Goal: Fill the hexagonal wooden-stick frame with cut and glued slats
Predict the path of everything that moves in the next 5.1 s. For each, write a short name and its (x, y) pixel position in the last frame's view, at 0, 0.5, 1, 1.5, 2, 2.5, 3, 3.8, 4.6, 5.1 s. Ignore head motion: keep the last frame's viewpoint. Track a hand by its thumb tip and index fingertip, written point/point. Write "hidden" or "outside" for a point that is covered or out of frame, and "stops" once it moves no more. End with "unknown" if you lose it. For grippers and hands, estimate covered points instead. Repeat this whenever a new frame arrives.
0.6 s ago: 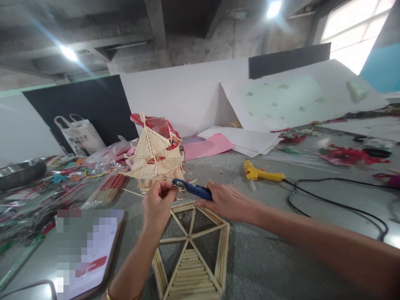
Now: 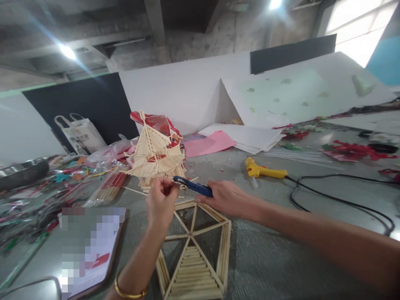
blue-handled cutters: (202, 189) (207, 177) (217, 174) (218, 174) (218, 175) (217, 175) (218, 175) (218, 176) (218, 173) (211, 176)
short wooden stick piece: (176, 183) (177, 183) (196, 230) (194, 239) (195, 242) (195, 245) (193, 243) (191, 236) (197, 201) (177, 179)
left hand: (177, 185)/(171, 184) (180, 185)/(174, 180) (194, 232)/(197, 235) (191, 240)/(195, 242) (191, 242)/(198, 246) (189, 241)/(197, 249) (189, 242)/(193, 251) (188, 235)/(192, 242) (195, 205)/(193, 207) (180, 182)/(178, 180)
right hand: (196, 198)/(210, 197) (202, 184)/(216, 184) (212, 183)/(225, 173) (211, 182)/(224, 173) (211, 183)/(225, 173) (211, 182)/(224, 174) (211, 181)/(224, 174) (210, 183)/(225, 176) (211, 179)/(224, 177) (217, 186)/(215, 181)

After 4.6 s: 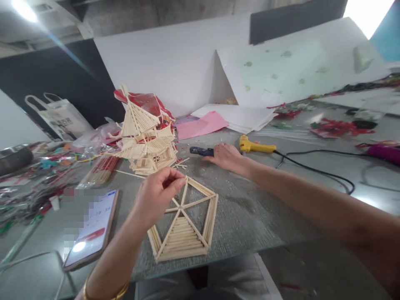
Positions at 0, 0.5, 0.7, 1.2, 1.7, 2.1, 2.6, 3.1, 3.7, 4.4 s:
blue-handled cutters: (209, 152) (201, 155) (196, 161) (195, 164) (194, 164) (194, 164) (193, 165) (193, 165) (194, 164) (205, 155)
short wooden stick piece: (185, 178) (166, 158) (163, 158) (165, 159) (165, 160) (166, 158) (165, 158) (164, 155) (167, 157) (173, 162)
left hand: (183, 181)/(182, 183) (168, 161)/(167, 160) (164, 159)/(160, 157) (166, 160)/(160, 158) (165, 160)/(159, 160) (166, 158)/(159, 162) (166, 158)/(157, 163) (165, 156)/(156, 164) (170, 158)/(166, 158) (174, 164)/(173, 162)
right hand: (202, 159)/(215, 157) (207, 164)/(205, 159) (204, 169)/(201, 163) (203, 171)/(202, 165) (201, 171)/(202, 167) (200, 173)/(201, 169) (199, 173)/(200, 170) (198, 173)/(200, 176) (199, 171)/(201, 168) (201, 165)/(211, 158)

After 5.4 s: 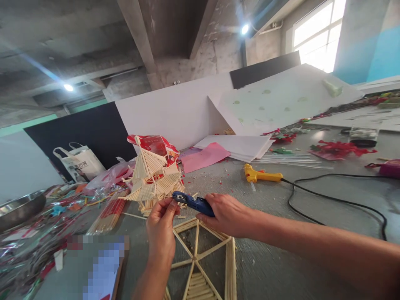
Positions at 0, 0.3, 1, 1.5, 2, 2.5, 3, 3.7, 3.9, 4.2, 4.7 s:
short wooden stick piece: (177, 202) (177, 201) (178, 201) (176, 198) (175, 196) (171, 196) (173, 194) stops
left hand: (177, 201)/(172, 200) (177, 202)/(174, 201) (178, 201)/(175, 200) (176, 199)/(172, 199) (174, 197)/(172, 198) (171, 195)/(169, 195) (172, 195)/(171, 196) stops
right hand: (199, 214)/(208, 211) (199, 215)/(208, 214) (199, 213)/(208, 215) (199, 209)/(207, 212) (194, 215)/(203, 214) (192, 210)/(201, 212) (192, 212)/(203, 216) (190, 211)/(205, 219) (193, 212)/(207, 217) (195, 212)/(208, 217) (191, 213)/(209, 222)

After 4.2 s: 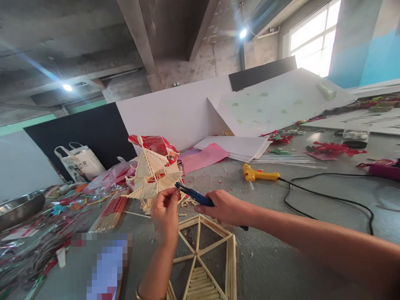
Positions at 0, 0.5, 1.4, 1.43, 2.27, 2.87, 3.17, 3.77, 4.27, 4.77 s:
blue-handled cutters: (203, 200) (201, 201) (203, 201) (204, 201) (209, 185) (215, 187) stops
short wooden stick piece: (178, 189) (177, 189) (176, 189) (176, 189) (171, 188) (190, 227) (195, 254) (193, 249) (189, 255) (192, 255)
left hand: (177, 191)/(175, 191) (177, 192)/(175, 192) (175, 191)/(173, 190) (175, 192)/(173, 190) (171, 191)/(169, 189) (190, 228)/(189, 230) (194, 253)/(192, 259) (192, 247)/(193, 257) (182, 256)/(188, 260) (187, 261)/(193, 269)
right hand: (197, 208)/(209, 213) (193, 209)/(211, 218) (195, 210)/(210, 221) (196, 210)/(212, 221) (202, 193)/(214, 203) (212, 196)/(221, 186) (210, 195)/(215, 188) (197, 250)/(198, 254) (197, 258)/(200, 262) (201, 254)/(203, 262)

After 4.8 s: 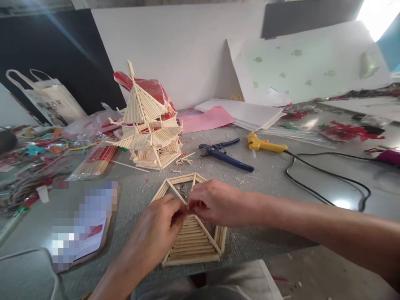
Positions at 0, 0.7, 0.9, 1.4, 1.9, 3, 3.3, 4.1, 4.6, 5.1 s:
blue-handled cutters: (219, 152) (219, 152) (219, 152) (219, 152) (219, 152) (219, 152) (221, 153) (213, 150) (204, 176) (203, 178)
short wooden stick piece: (188, 208) (189, 209) (189, 209) (192, 210) (193, 211) (195, 213) (194, 206) (180, 178) (175, 172) (176, 172)
left hand: (182, 213)/(188, 219) (186, 212)/(189, 216) (185, 212)/(189, 216) (187, 214)/(192, 220) (187, 212)/(188, 220) (188, 215)/(191, 219) (192, 207)/(190, 211) (181, 178)/(179, 181) (180, 173)/(178, 175) (181, 173)/(174, 171)
right hand: (198, 208)/(199, 215) (198, 211)/(199, 217) (198, 214)/(199, 220) (204, 214)/(202, 220) (203, 224)/(210, 228) (213, 226)/(217, 232) (222, 161)/(220, 158) (223, 157)/(222, 152) (219, 185)/(209, 173) (218, 186)/(212, 178)

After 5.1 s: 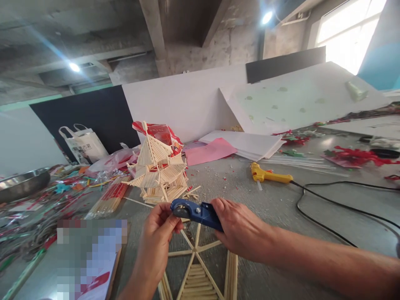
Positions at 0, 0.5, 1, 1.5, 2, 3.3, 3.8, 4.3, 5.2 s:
blue-handled cutters: (208, 215) (207, 216) (207, 215) (207, 215) (204, 216) (217, 182) (221, 187) stops
short wooden stick piece: (177, 212) (177, 212) (175, 208) (174, 208) (173, 207) (170, 198) (199, 254) (200, 264) (198, 256)
left hand: (182, 213)/(176, 211) (180, 211)/(172, 211) (176, 208)/(167, 210) (176, 208)/(167, 212) (174, 208)/(164, 213) (173, 205)/(167, 196) (197, 253)/(198, 255) (197, 265)/(202, 270) (196, 255)/(194, 265)
right hand: (219, 226)/(213, 217) (218, 230)/(214, 221) (216, 228)/(215, 223) (217, 227)/(213, 221) (215, 228)/(212, 223) (223, 191)/(225, 188) (219, 197)/(226, 186) stops

